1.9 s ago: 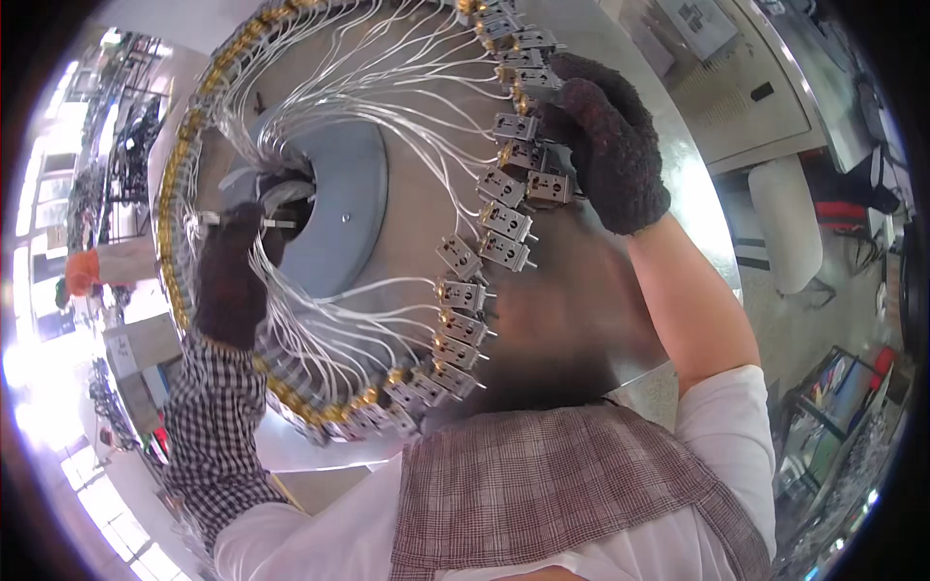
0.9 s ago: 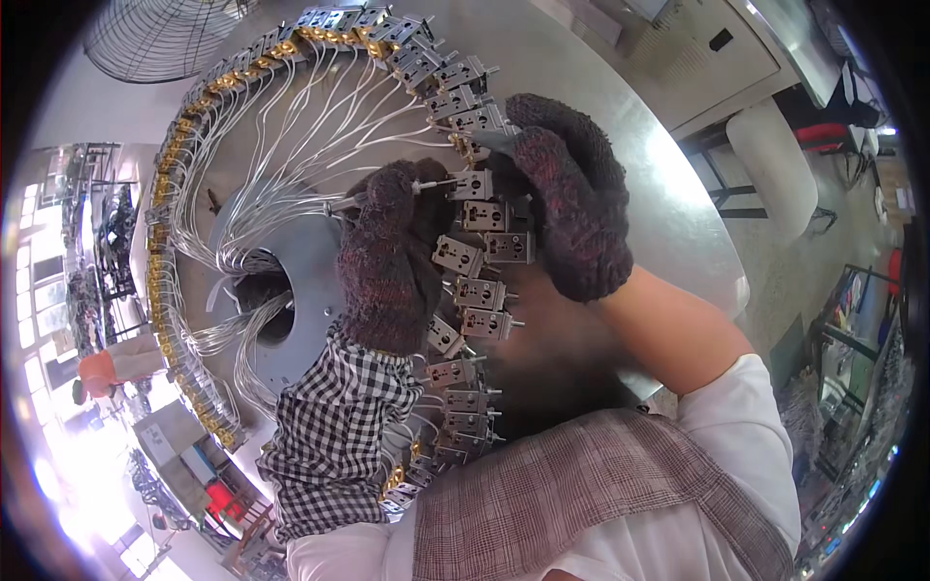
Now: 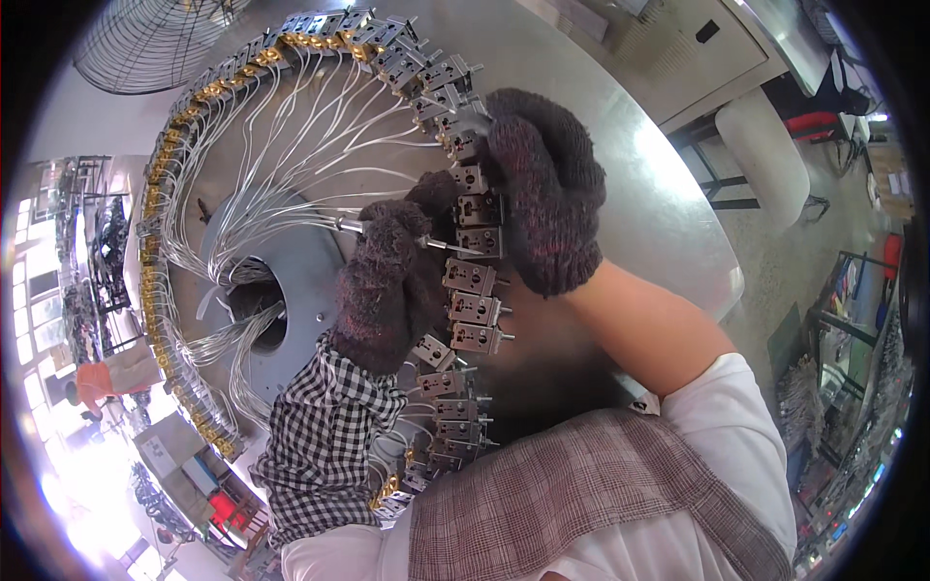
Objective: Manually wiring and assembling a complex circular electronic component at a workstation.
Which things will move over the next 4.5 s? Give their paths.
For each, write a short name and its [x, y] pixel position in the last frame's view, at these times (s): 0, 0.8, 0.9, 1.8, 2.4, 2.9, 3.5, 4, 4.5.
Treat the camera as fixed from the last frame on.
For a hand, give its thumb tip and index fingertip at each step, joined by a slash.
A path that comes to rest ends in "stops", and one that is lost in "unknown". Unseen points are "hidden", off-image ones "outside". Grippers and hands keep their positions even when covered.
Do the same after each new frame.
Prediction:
silver precision screwdriver: [400, 237] [373, 206] [375, 201] [377, 196] stops
gray-handled screwdriver: [485, 128] [556, 177] [553, 178] [539, 174] stops
left hand: [390, 229]/[420, 215] [354, 203]/[381, 184] [359, 197]/[385, 179] [368, 188]/[396, 172] [383, 187]/[400, 164] [381, 184]/[394, 165] [386, 182]/[395, 164] [378, 182]/[396, 165] [378, 185]/[390, 166]
right hand: [513, 132]/[505, 107] [593, 161]/[582, 132] [587, 164]/[575, 136] [558, 146]/[550, 117] [554, 140]/[539, 139] [558, 139]/[539, 134] [567, 138]/[550, 118] [562, 142]/[544, 133] [564, 148]/[554, 123]

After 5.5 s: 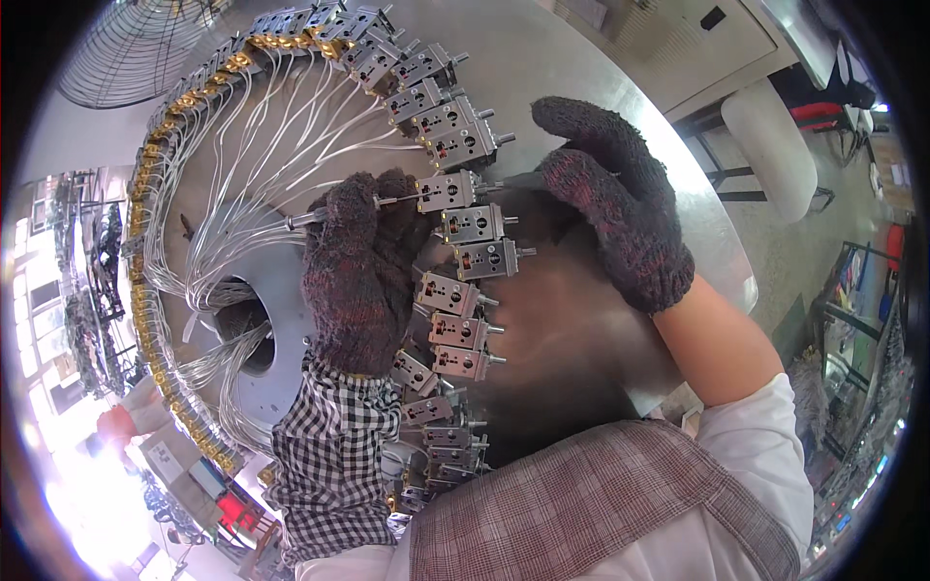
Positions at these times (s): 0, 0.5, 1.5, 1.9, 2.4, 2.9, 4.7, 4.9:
silver precision screwdriver: [355, 208] [354, 208] [365, 237] [351, 239] [378, 222] [356, 240] [361, 230] [361, 231]
gray-handled screwdriver: [530, 180] [533, 183] [553, 221] [534, 182] [487, 206] [566, 224] [546, 218] [541, 220]
left hand: [348, 191]/[371, 179] [343, 199]/[367, 175] [357, 227]/[381, 207] [356, 222]/[370, 203] [415, 222]/[415, 220] [350, 229]/[374, 215] [361, 221]/[378, 201] [351, 226]/[372, 205]
right hand: [560, 160]/[547, 125] [559, 148]/[536, 143] [587, 201]/[567, 178] [564, 206]/[570, 142] [511, 234]/[515, 166] [607, 211]/[589, 171] [578, 186]/[548, 191] [576, 196]/[550, 177]

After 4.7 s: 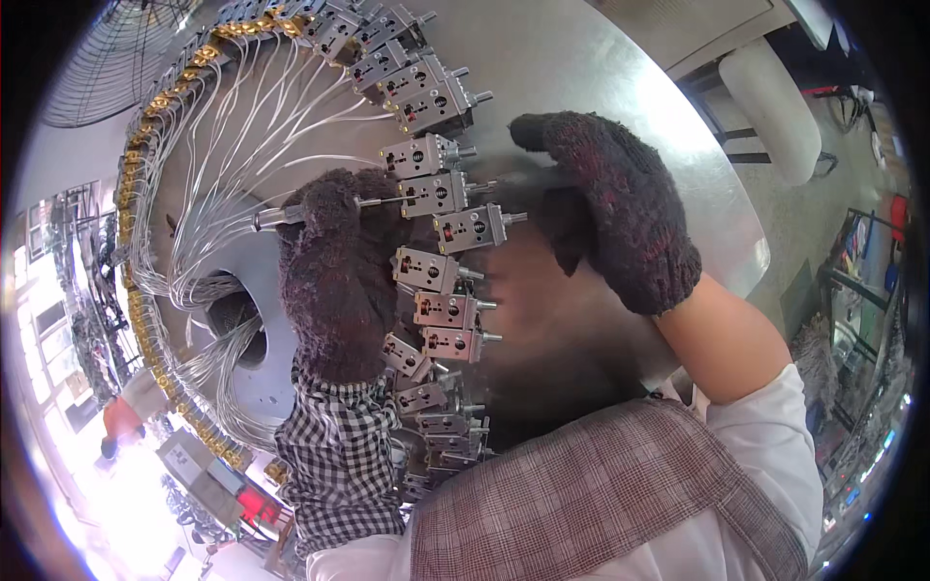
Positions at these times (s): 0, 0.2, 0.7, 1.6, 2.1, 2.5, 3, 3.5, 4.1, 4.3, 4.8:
silver precision screwdriver: [331, 208] [331, 209] [329, 209] [327, 212] [329, 210] [324, 215] [326, 214] [330, 211] [331, 213] [329, 220] [341, 256]
gray-handled screwdriver: [532, 177] [527, 180] [528, 181] [525, 181] [526, 179] [524, 180] [523, 176] [528, 180] [528, 179] [556, 162] [469, 181]
left hand: [329, 197]/[348, 176] [319, 204]/[341, 180] [318, 202]/[340, 181] [319, 205]/[340, 180] [331, 198]/[345, 178] [314, 203]/[340, 181] [320, 204]/[342, 180] [327, 200]/[346, 176] [322, 200]/[348, 181] [319, 206]/[346, 187] [326, 242]/[360, 219]
right hand: [565, 139]/[533, 148] [563, 149]/[534, 133] [563, 144]/[533, 139] [557, 152]/[531, 136] [557, 134]/[526, 148] [563, 140]/[533, 127] [561, 145]/[534, 119] [557, 132]/[530, 153] [565, 149]/[540, 131] [595, 163]/[566, 129] [508, 199]/[489, 138]

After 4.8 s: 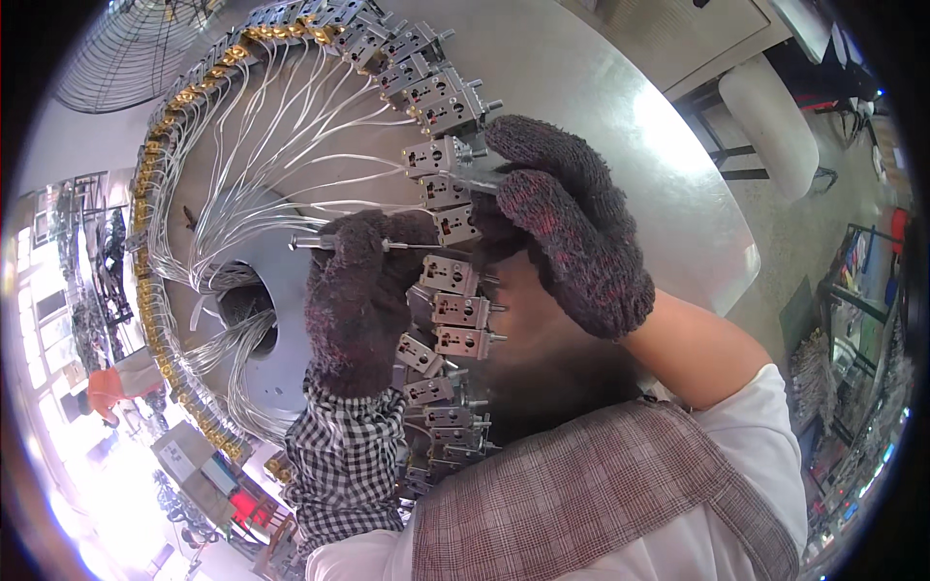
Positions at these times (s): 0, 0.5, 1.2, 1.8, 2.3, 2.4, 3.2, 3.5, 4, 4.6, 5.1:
gray-handled screwdriver: [482, 182] [506, 193] [587, 222] [555, 220] [570, 223] [571, 220] [568, 220] [547, 218] [555, 218] [541, 221] [550, 217]
left hand: [351, 229]/[382, 212] [358, 232]/[382, 211] [357, 241]/[384, 222] [369, 242]/[394, 223] [376, 225]/[410, 219] [372, 224]/[410, 219] [371, 232]/[404, 217] [363, 238]/[384, 218] [366, 240]/[375, 215] [357, 246]/[368, 212] [363, 230]/[390, 214]
right hand: [515, 197]/[501, 145] [545, 193]/[518, 149] [620, 207]/[602, 174] [587, 206]/[563, 170] [604, 210]/[583, 176] [603, 209]/[581, 175] [606, 209]/[578, 167] [581, 197]/[554, 172] [589, 197]/[562, 168] [567, 205]/[542, 195] [593, 174]/[561, 160]

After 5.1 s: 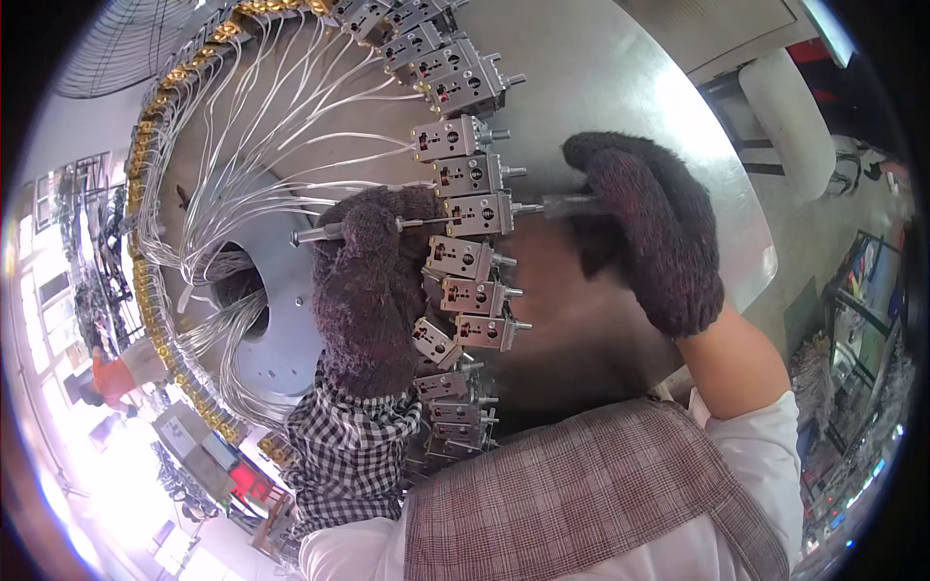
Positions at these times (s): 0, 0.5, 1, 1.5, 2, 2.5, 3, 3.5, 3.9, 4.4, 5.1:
silver precision screwdriver: [375, 227] [380, 226] [377, 223] [377, 225] [380, 224] [377, 225] [361, 247] [358, 245] [358, 240] [358, 229] [360, 220]
gray-handled screwdriver: [573, 206] [575, 208] [577, 208] [574, 203] [576, 206] [575, 206] [604, 244] [553, 270] [553, 272] [547, 270] [546, 262]
left hand: [364, 214]/[394, 196] [370, 211]/[386, 196] [366, 206]/[389, 192] [361, 218]/[398, 193] [370, 214]/[386, 191] [365, 215]/[393, 189] [355, 239]/[395, 218] [340, 232]/[386, 209] [348, 223]/[401, 207] [354, 213]/[380, 196] [359, 207]/[374, 187]
right hand: [622, 163]/[586, 144] [614, 164]/[574, 168] [619, 177]/[590, 156] [613, 176]/[588, 151] [612, 170]/[579, 163] [611, 177]/[582, 157] [639, 251]/[628, 200] [592, 271]/[588, 222] [590, 281]/[586, 223] [590, 282]/[582, 220] [581, 264]/[571, 224]

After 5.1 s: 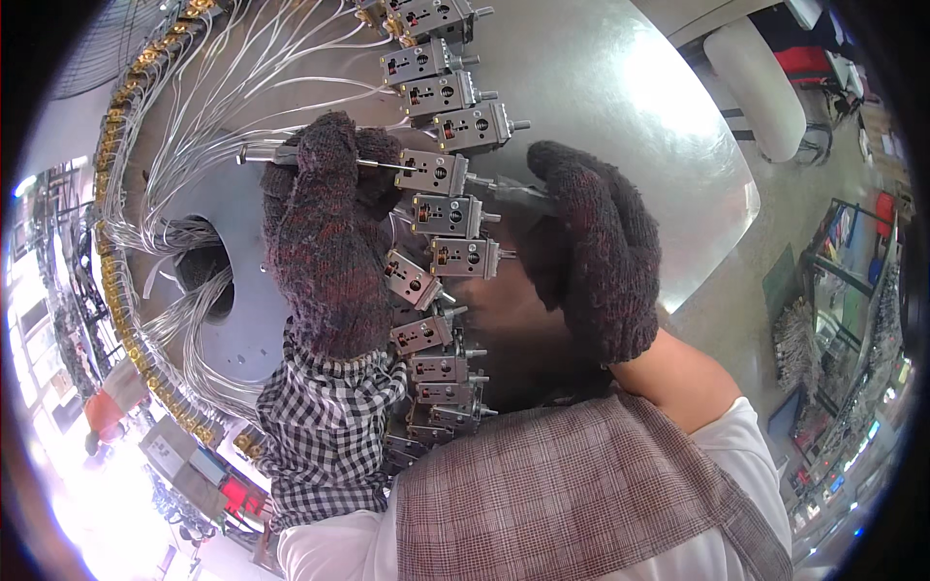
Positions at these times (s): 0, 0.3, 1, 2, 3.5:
silver precision screwdriver: [325, 158] [323, 158] [319, 161] [322, 160] [322, 218]
gray-handled screwdriver: [525, 192] [521, 188] [524, 191] [521, 189] [529, 241]
left hand: [326, 138]/[341, 128] [328, 127]/[352, 130] [314, 141]/[349, 133] [317, 143]/[344, 126] [313, 207]/[332, 182]
right hand: [563, 187]/[547, 154] [563, 180]/[526, 170] [573, 170]/[543, 145] [540, 211]/[529, 159] [577, 228]/[553, 195]

